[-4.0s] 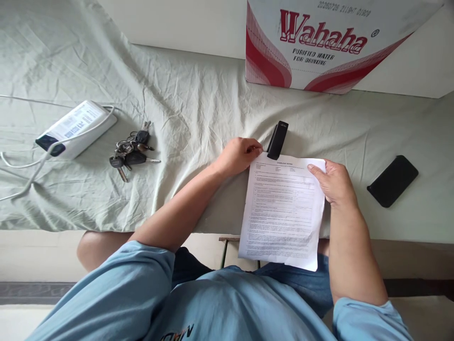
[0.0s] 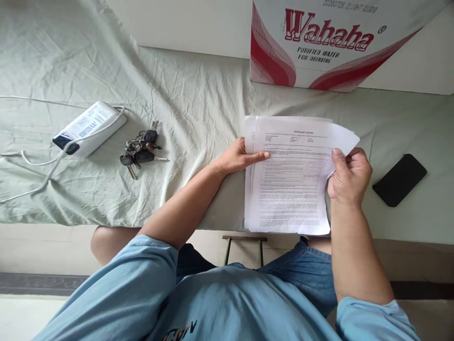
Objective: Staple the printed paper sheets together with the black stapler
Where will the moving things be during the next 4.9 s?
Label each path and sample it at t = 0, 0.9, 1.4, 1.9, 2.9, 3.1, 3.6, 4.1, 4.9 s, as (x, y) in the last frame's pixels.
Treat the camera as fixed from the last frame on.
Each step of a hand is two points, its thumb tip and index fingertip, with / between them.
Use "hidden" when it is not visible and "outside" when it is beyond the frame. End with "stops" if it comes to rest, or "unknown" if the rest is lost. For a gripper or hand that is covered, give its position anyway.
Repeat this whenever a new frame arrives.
stack of printed paper sheets: (291, 175) (323, 108) (313, 147) (319, 135) (280, 215) (283, 213) (289, 203) (294, 194) (292, 210)
left hand: (270, 155)/(269, 151) (229, 130)/(234, 116) (242, 148)/(239, 134) unknown
right hand: (333, 148)/(337, 154) (340, 170)/(374, 137) (334, 173)/(345, 161) (333, 163)/(338, 152) (296, 173)/(295, 170) (293, 173)/(295, 170) (311, 165)/(316, 162) (326, 156)/(335, 158) (305, 168)/(310, 170)

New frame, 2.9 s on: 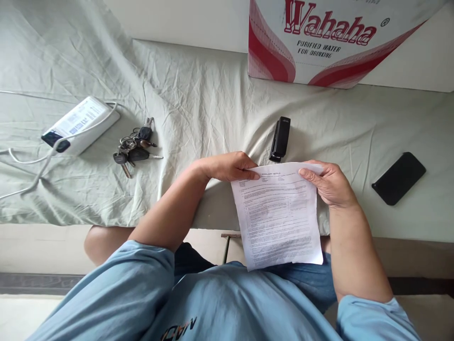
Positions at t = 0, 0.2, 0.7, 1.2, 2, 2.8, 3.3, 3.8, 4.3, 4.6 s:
stack of printed paper sheets: (279, 214) (282, 212) (288, 202) (293, 193) (291, 209) (291, 210) (290, 209) (296, 211) (289, 193) (289, 176)
left hand: (259, 182)/(246, 185) (258, 190)/(252, 186) (265, 178)/(252, 173) (273, 158)/(248, 162) (262, 162)/(257, 169) (257, 151)/(278, 148) (262, 153)/(277, 150) (262, 135)/(265, 154) (271, 148)/(258, 151) (250, 125)/(252, 137)
right hand: (295, 172)/(295, 168) (292, 172)/(295, 168) (310, 163)/(316, 161) (326, 154)/(334, 156) (304, 167)/(309, 168) (314, 164)/(318, 166) (310, 166)/(313, 169) (320, 159)/(320, 163) (325, 151)/(329, 151) (319, 153)/(330, 155)

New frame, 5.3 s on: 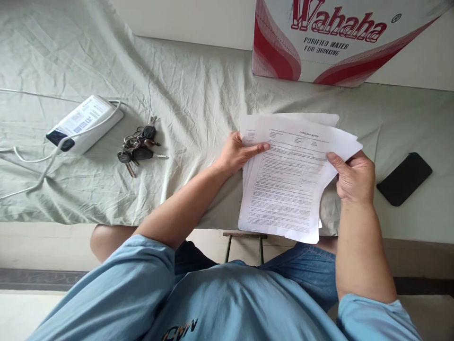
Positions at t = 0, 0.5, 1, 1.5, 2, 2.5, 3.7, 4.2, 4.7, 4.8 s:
stack of printed paper sheets: (289, 176) (300, 170) (300, 173) (299, 172) (292, 155) (276, 105) (322, 129) (317, 130) (323, 133) (320, 131)
left hand: (272, 145)/(265, 144) (253, 125)/(261, 144) (269, 141)/(266, 151) (264, 133)/(261, 147) (261, 132)/(258, 135) (228, 111)/(240, 105) (242, 158)/(237, 137) (247, 153)/(245, 137) unknown
right hand: (324, 153)/(336, 153) (347, 149)/(350, 150) (345, 147)/(350, 153) (346, 149)/(353, 150) (343, 147)/(344, 144) (316, 160)/(314, 141) (333, 177)/(352, 156) unknown

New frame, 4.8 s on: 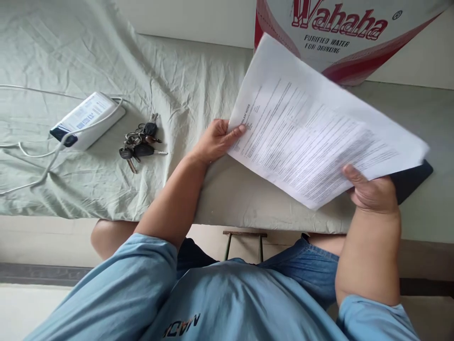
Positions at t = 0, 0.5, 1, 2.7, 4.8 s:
stack of printed paper sheets: (319, 128) (283, 204) (290, 211) (303, 203) (293, 179)
left hand: (247, 126)/(240, 142) (262, 172)/(247, 176) (258, 165)/(261, 164) (267, 156)/(269, 156) (277, 152)/(269, 147)
right hand: (337, 166)/(350, 139) (327, 175)/(317, 151) (304, 163)/(303, 167) (329, 160)/(328, 165) (340, 147)/(343, 147)

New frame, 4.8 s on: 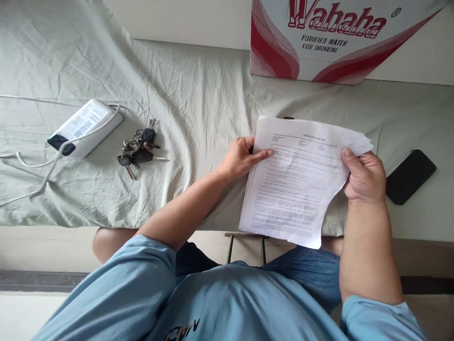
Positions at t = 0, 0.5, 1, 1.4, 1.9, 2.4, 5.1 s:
stack of printed paper sheets: (294, 182) (301, 171) (305, 160) (302, 164) (312, 162) (300, 164) (311, 142)
left hand: (277, 155)/(269, 150) (258, 126)/(265, 144) (245, 115)/(260, 127) (265, 138)/(264, 150) (266, 136)/(265, 149) (269, 144)/(267, 152) (245, 150)/(241, 131)
right hand: (342, 149)/(344, 148) (337, 150)/(345, 149) (350, 147)/(357, 159) (344, 147)/(348, 152) (370, 143)/(372, 156) (343, 143)/(349, 155) (324, 182)/(335, 163)

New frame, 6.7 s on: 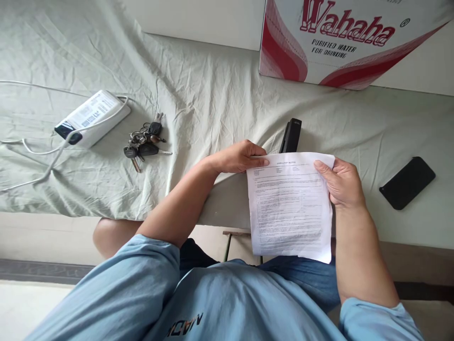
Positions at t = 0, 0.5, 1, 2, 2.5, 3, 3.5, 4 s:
stack of printed paper sheets: (291, 206) (297, 221) (305, 222) (306, 210) (306, 212) (305, 192) (309, 182) (307, 178)
left hand: (272, 169)/(257, 172) (267, 162)/(264, 168) (275, 151)/(277, 154) (268, 153)/(288, 150) (270, 155)/(285, 140) (288, 153)/(271, 155) (274, 131)/(260, 148) (276, 133)/(258, 159)
right hand: (310, 162)/(310, 161) (311, 176)/(312, 180) (321, 172)/(325, 175) (324, 169)/(327, 175) (330, 173)/(327, 175) (337, 154)/(341, 154) (344, 153)/(350, 155) (350, 151)/(350, 151)

